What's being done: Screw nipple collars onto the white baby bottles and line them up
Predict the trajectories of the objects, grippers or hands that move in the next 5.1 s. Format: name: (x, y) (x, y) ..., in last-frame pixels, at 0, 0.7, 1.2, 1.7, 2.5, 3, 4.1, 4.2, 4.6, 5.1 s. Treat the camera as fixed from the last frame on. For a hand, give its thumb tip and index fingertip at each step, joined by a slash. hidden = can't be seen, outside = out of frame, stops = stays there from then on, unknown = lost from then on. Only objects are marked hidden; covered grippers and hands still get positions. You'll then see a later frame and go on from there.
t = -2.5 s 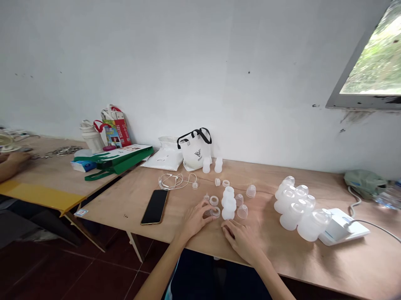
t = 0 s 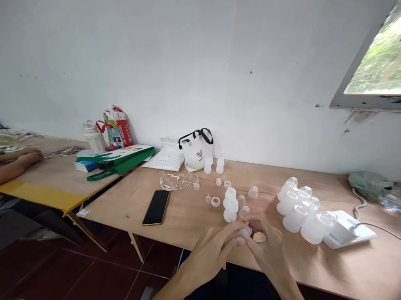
white screw collar ring: (243, 233) (230, 223) (230, 225) (229, 228) (228, 222) (215, 202) (213, 211) stops
clear silicone nipple: (247, 231) (231, 229) (229, 231) (229, 234) (226, 229) (214, 205) (213, 209) stops
left hand: (243, 237)/(248, 226) (229, 222)/(237, 218) (226, 223)/(236, 219) (228, 224)/(238, 225) (226, 218)/(230, 223) (211, 208)/(217, 200) (209, 204)/(214, 202) (202, 204)/(211, 200) (197, 217)/(215, 200) (200, 215)/(215, 201)
right hand: (243, 227)/(244, 225) (233, 223)/(230, 217) (231, 224)/(229, 223) (230, 228)/(227, 219) (232, 229)/(225, 215) (257, 205)/(252, 204) (249, 207)/(244, 209) stops

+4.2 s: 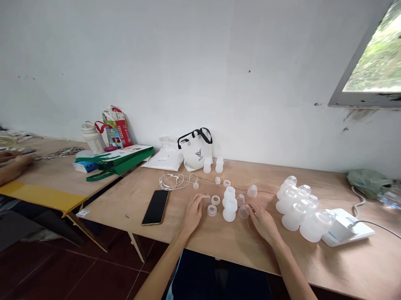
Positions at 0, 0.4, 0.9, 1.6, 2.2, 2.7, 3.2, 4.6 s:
white baby bottle: (230, 210) (230, 210) (230, 210) (230, 210) (220, 218) (228, 217) (222, 209) (218, 207)
white screw collar ring: (212, 211) (212, 211) (212, 211) (214, 204) (224, 208) (236, 213) (238, 211) (235, 209)
clear silicone nipple: (212, 208) (212, 208) (212, 208) (213, 202) (225, 205) (239, 212) (243, 212) (241, 209)
left hand: (201, 203)/(210, 199) (197, 216)/(214, 199) (199, 215)/(214, 200) (215, 207)/(215, 201) (225, 214)/(226, 205) (233, 230)/(230, 209) (220, 210)/(219, 198) (219, 215)/(215, 201)
right hand: (248, 206)/(243, 208) (248, 206)/(242, 208) (248, 206)/(243, 209) (240, 207)/(236, 199) (225, 218)/(225, 202) (237, 214)/(235, 209) (244, 212)/(241, 210) (243, 210)/(237, 205)

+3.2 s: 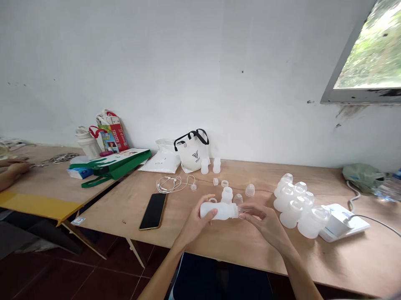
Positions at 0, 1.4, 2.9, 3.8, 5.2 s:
white baby bottle: (217, 211) (215, 208) (215, 209) (282, 178) (269, 188)
white screw collar ring: (235, 211) (231, 209) (231, 211) (295, 184) (273, 181)
clear silicone nipple: (241, 212) (238, 209) (236, 211) (302, 187) hidden
clear dome bottle cap: hidden (241, 214) (237, 211) (301, 187) (274, 179)
left hand: (217, 211)/(216, 199) (216, 216)/(212, 202) (216, 215)/(211, 203) (223, 225)/(224, 226) (223, 226)/(223, 225)
right hand: (241, 213)/(238, 210) (240, 211)/(234, 205) (237, 212)/(233, 207) (302, 192)/(307, 180) (233, 182)/(236, 179)

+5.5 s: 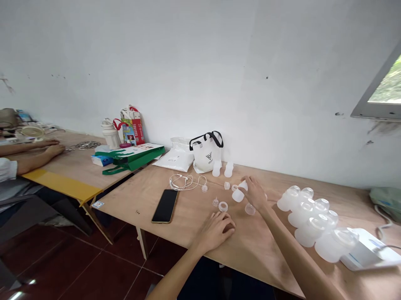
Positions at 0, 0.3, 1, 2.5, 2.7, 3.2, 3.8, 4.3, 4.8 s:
white baby bottle: (239, 193) (237, 206) (245, 205) (245, 205) (245, 205) (245, 205) (245, 205) (245, 205) (238, 209)
white screw collar ring: (223, 207) (223, 207) (223, 209) (227, 203) (237, 213) (241, 220) (248, 225) (223, 204) (226, 204)
clear silicone nipple: (216, 202) (216, 202) (216, 202) (250, 212) (242, 216) (242, 220) (249, 226) (221, 204) (224, 203)
left hand: (234, 231)/(234, 230) (230, 222)/(232, 221) (224, 218)/(224, 210) (226, 202)/(230, 204) (236, 211)/(236, 201) (243, 218)/(249, 213) (248, 230)/(252, 223) (221, 197)/(226, 199) (230, 209)/(223, 201)
right hand: (242, 187)/(240, 182) (237, 202)/(230, 196) (250, 218)/(244, 211) (254, 221)/(251, 219) (245, 225)/(239, 223) (243, 222)/(245, 216) (240, 223)/(243, 223) (252, 214)/(249, 209) unknown

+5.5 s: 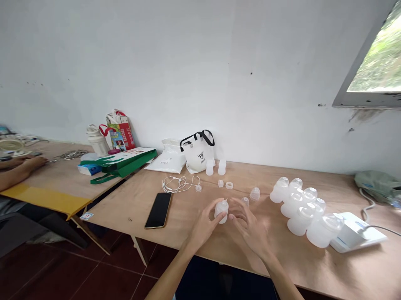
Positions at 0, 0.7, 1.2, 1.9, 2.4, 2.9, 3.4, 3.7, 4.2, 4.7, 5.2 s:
white baby bottle: (221, 213) (225, 213) (220, 214) (220, 216) (226, 215) (222, 218) (217, 221) stops
white screw collar ring: (223, 206) (239, 210) (238, 214) (238, 218) (243, 215) (241, 218) (236, 223) (238, 223) (243, 221) (239, 222) (239, 224)
clear silicone nipple: (224, 202) (244, 208) (244, 214) (245, 219) (250, 216) (248, 219) (242, 224) (244, 223) (249, 222) (245, 223) (245, 225)
left hand: (227, 213)/(226, 200) (228, 222)/(223, 208) (221, 211)/(217, 208) (224, 226)/(217, 211) (229, 226)/(222, 208) (227, 228)/(221, 215) (214, 205)/(215, 221) (213, 201)/(215, 220) (222, 217)/(219, 216) (217, 209)/(216, 218) (213, 202)/(213, 216)
right hand: (232, 215)/(231, 201) (244, 212)/(240, 206) (245, 218)/(241, 214) (244, 216)/(240, 219) (250, 214)/(247, 221) (247, 223)/(243, 215) (245, 227)/(241, 227) (247, 228)/(244, 228) (248, 225)/(246, 220) (246, 228)/(243, 225) (249, 231)/(245, 228)

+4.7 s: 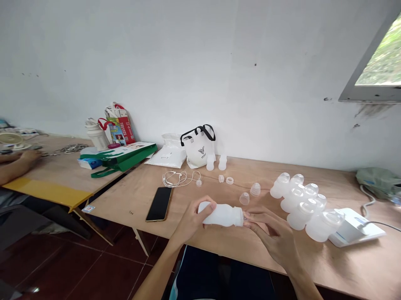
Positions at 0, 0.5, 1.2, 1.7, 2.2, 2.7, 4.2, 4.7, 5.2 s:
white baby bottle: (220, 214) (221, 214) (223, 210) (222, 209) (223, 209) (222, 212) (225, 208) (226, 206) (209, 186)
white screw collar ring: (239, 217) (240, 219) (243, 212) (242, 212) (243, 213) (244, 215) (245, 211) (243, 201) (224, 180)
clear silicone nipple: (246, 217) (246, 220) (250, 214) (249, 214) (250, 215) (252, 216) (251, 213) (249, 200) (230, 179)
left hand: (218, 204)/(216, 213) (214, 197)/(213, 211) (221, 222)/(218, 204) (216, 205)/(217, 202) (219, 213)/(217, 199) (214, 209)/(217, 203) (216, 202)/(216, 204) (224, 218)/(221, 199) (207, 193)/(205, 187)
right hand: (247, 222)/(244, 220) (249, 225)/(245, 223) (248, 216)/(246, 210) (251, 218)/(248, 212) (253, 218)/(251, 214) (253, 220)/(252, 215) (253, 215)/(249, 210) (253, 208)/(252, 196) (244, 210)/(240, 202)

